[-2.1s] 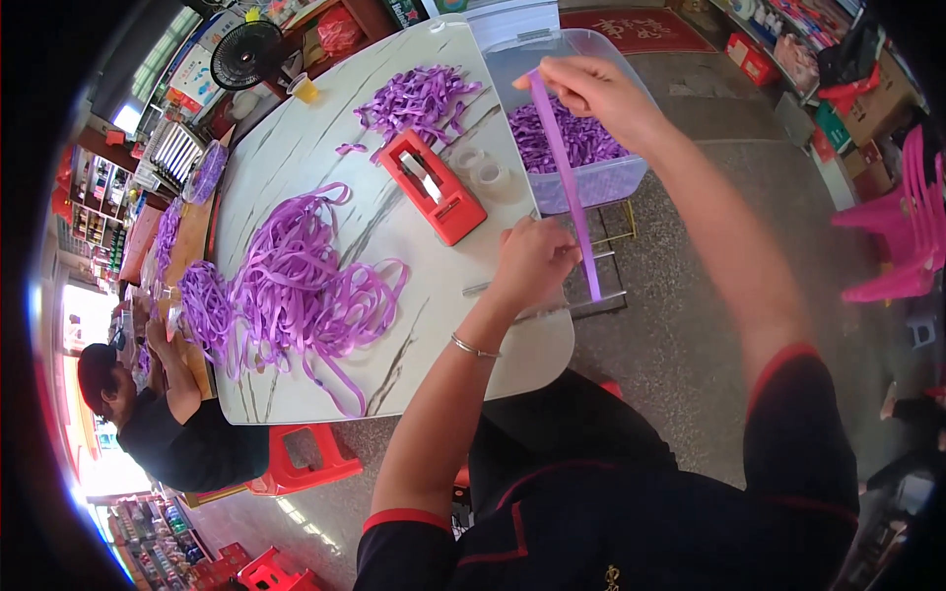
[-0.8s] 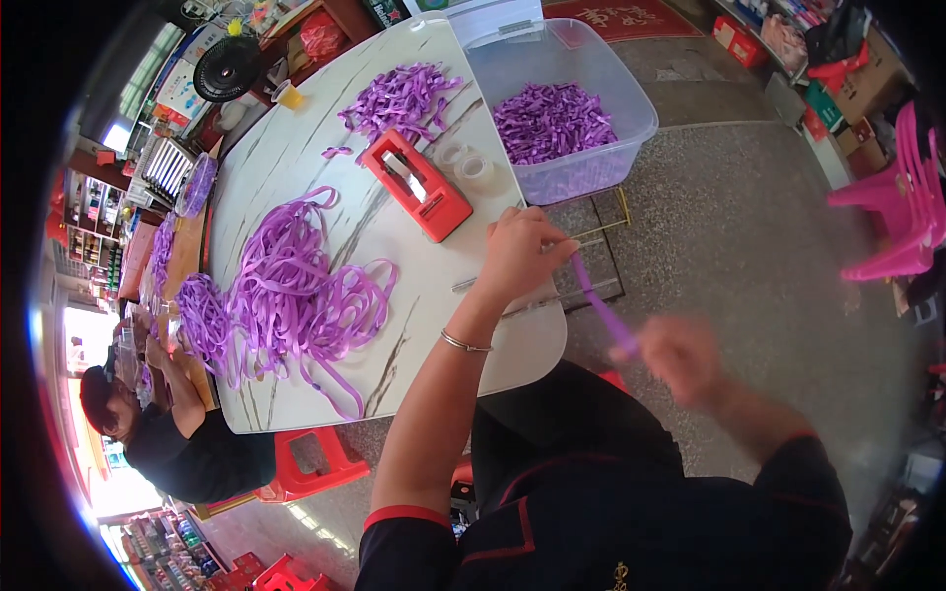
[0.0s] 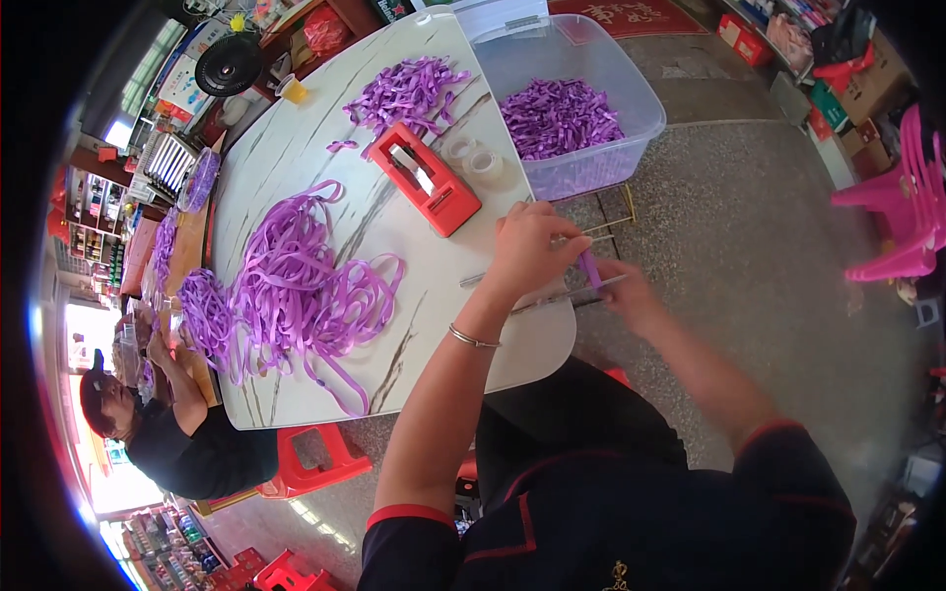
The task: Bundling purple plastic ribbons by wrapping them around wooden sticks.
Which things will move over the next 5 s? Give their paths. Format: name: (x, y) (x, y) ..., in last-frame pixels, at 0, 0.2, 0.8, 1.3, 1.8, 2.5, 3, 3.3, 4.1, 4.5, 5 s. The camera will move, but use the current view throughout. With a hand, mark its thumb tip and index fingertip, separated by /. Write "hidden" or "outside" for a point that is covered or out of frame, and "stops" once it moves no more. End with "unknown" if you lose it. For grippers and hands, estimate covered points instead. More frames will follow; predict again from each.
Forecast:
left hand: (581, 241)/(572, 237) (583, 242)/(572, 239) (591, 270)/(573, 245) (588, 268)/(572, 246) (589, 263)/(571, 238) (581, 312)/(599, 294) (582, 317)/(599, 296) (587, 319)/(597, 295) stops
right hand: (594, 267)/(583, 272) (597, 290)/(591, 292) (600, 293)/(596, 296) (598, 294)/(594, 297) (598, 295)/(596, 298) (602, 295)/(601, 302) (638, 246)/(633, 268) (610, 236)/(614, 241) (588, 257)/(584, 274) (610, 279)/(602, 303) (607, 292)/(601, 310)

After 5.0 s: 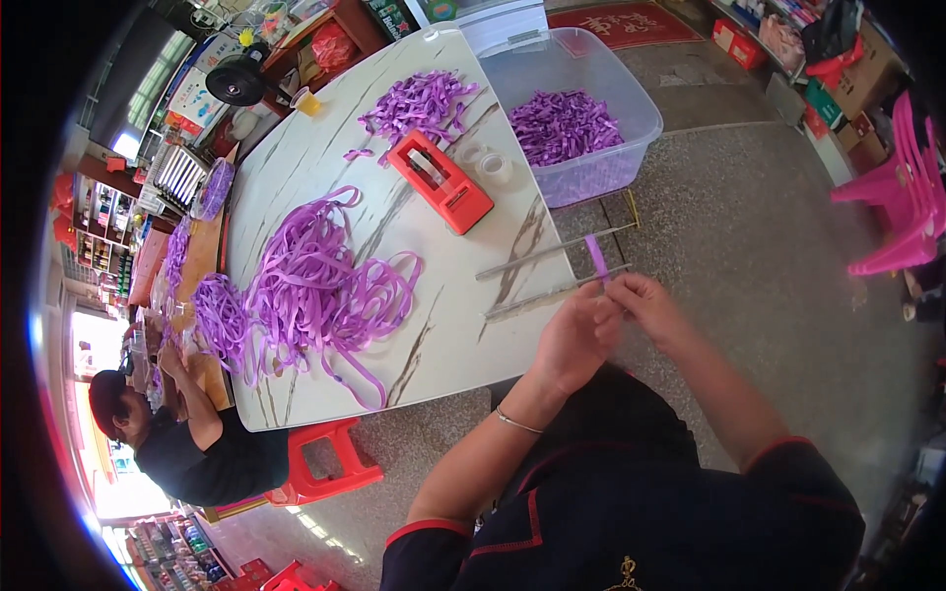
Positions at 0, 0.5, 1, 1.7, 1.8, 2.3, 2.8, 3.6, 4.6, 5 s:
piece of clear tape: hidden hidden hidden (467, 206) (468, 209) (510, 211) (593, 248) (597, 256) hidden hidden
right hand: (612, 283)/(607, 301) (518, 190)/(517, 192) (439, 179)/(449, 187) (476, 215)/(483, 213) (478, 212)/(486, 208) (516, 210)/(524, 213) (604, 256)/(610, 249) (605, 260)/(625, 243) (586, 256)/(576, 268) (589, 253)/(586, 261)

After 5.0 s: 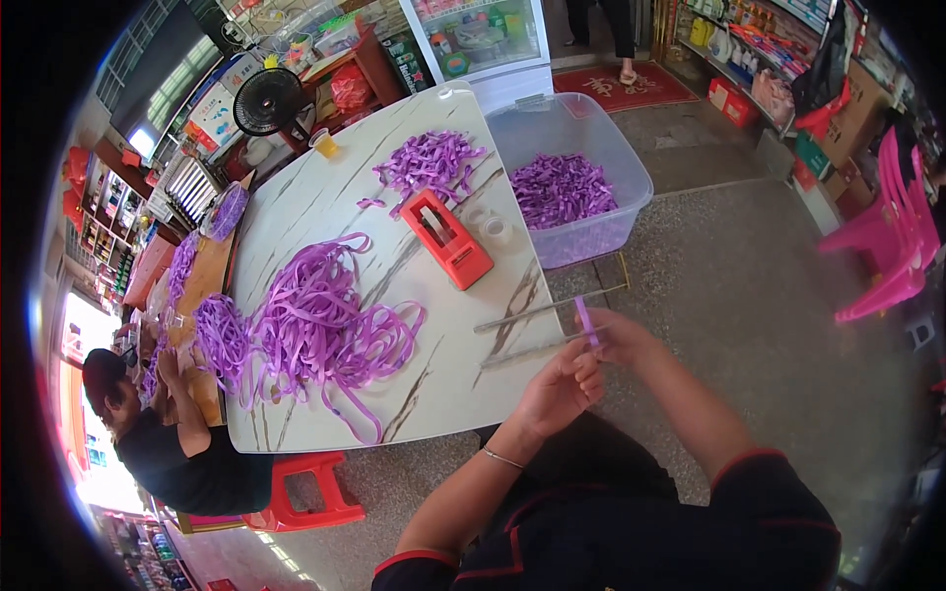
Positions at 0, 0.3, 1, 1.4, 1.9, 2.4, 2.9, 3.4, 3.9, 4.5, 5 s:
right hand: (579, 311)/(576, 319) (589, 304)/(588, 313) (591, 303)/(594, 309) (602, 299)/(597, 312) (600, 308)/(599, 316) (598, 310)/(600, 315) (601, 309)/(599, 314) (581, 317)/(575, 327) (579, 312)/(573, 327) (589, 313)/(602, 317) (578, 328)/(569, 332)

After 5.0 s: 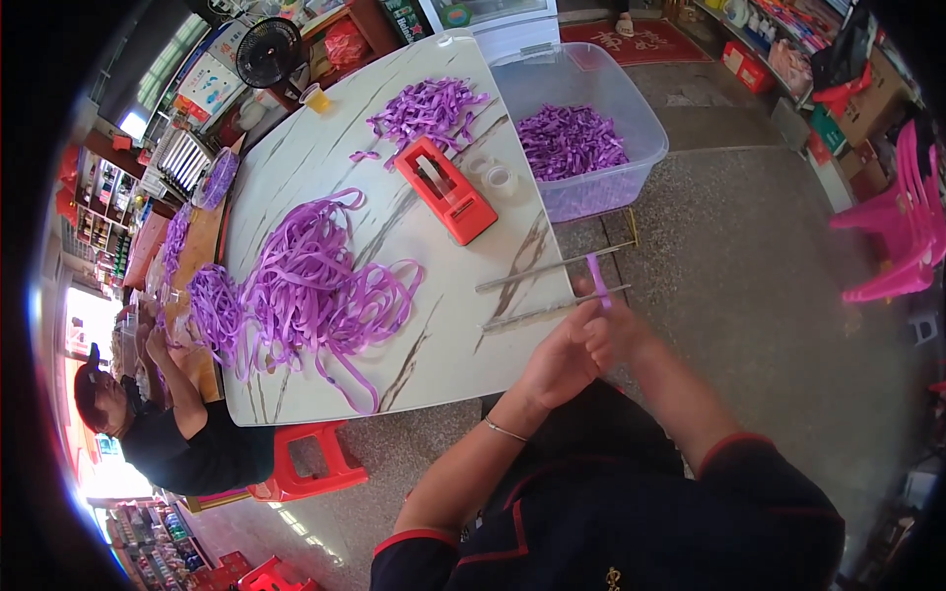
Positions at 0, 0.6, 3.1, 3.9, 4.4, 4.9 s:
purple ribbon: hidden hidden (402, 293) (434, 301) (426, 341) (440, 344)
left hand: (595, 326)/(613, 303) (603, 321)/(627, 306) (405, 323)/(395, 317) (420, 294)/(419, 291) (289, 257)/(268, 243) (390, 322)/(356, 289)
right hand: (598, 287)/(588, 292) (610, 251)/(598, 268) unknown

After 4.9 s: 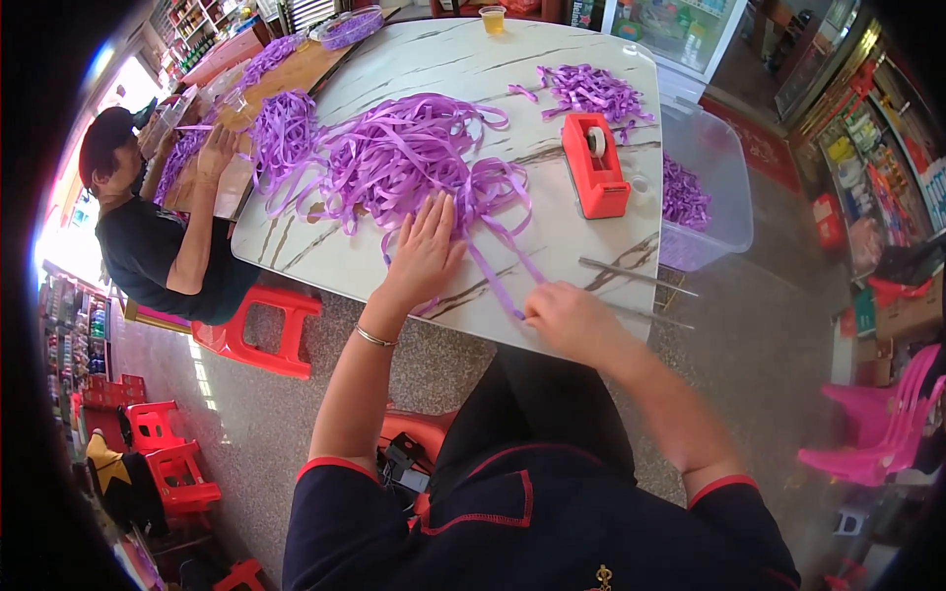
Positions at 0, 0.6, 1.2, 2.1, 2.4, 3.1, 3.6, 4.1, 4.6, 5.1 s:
purple ribbon: (506, 288) (682, 274) (769, 334) (704, 360) (703, 358) (721, 345) (720, 343) (699, 324) (660, 356) (672, 379)
left hand: (464, 243)/(450, 196) (438, 205)/(417, 177) (568, 241)/(582, 220) (707, 342)/(706, 361) (696, 350)/(692, 356) (723, 341)/(719, 355) (739, 321)/(735, 332) (702, 250)/(708, 273) (604, 303)/(597, 322) (624, 359)/(616, 362)
right hand: (532, 324)/(537, 308) (780, 255)/(775, 257) (812, 343)/(812, 342) (727, 358)/(730, 354) (726, 352)/(730, 349) (753, 337)/(762, 332) (686, 374)/(674, 363) (652, 423)/(651, 410) (724, 393)/(727, 376) (710, 407)/(745, 378)

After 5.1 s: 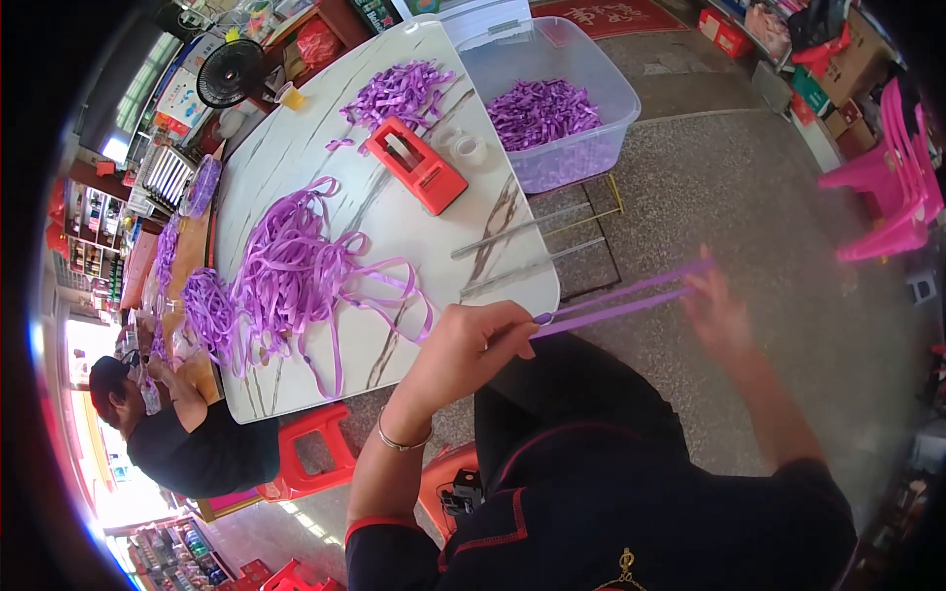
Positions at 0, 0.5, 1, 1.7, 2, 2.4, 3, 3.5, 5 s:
purple ribbon: (613, 303) (592, 338) (579, 327) (590, 318) (618, 280) (589, 215) (581, 251) (589, 280) (606, 324)
left hand: (527, 327)/(526, 333) (560, 336)/(559, 338) (559, 340)/(559, 335) (575, 316)/(574, 331) (526, 239)/(526, 226) (544, 207)/(544, 200) (561, 211)/(556, 207) stops
right hand: (687, 297)/(703, 248) (670, 305)/(665, 288) (588, 333)/(593, 358) (606, 321)/(608, 325) (643, 264)/(638, 277) (587, 228)/(576, 234) (574, 235)/(566, 244) (623, 358)/(616, 363) (641, 454)/(637, 446)

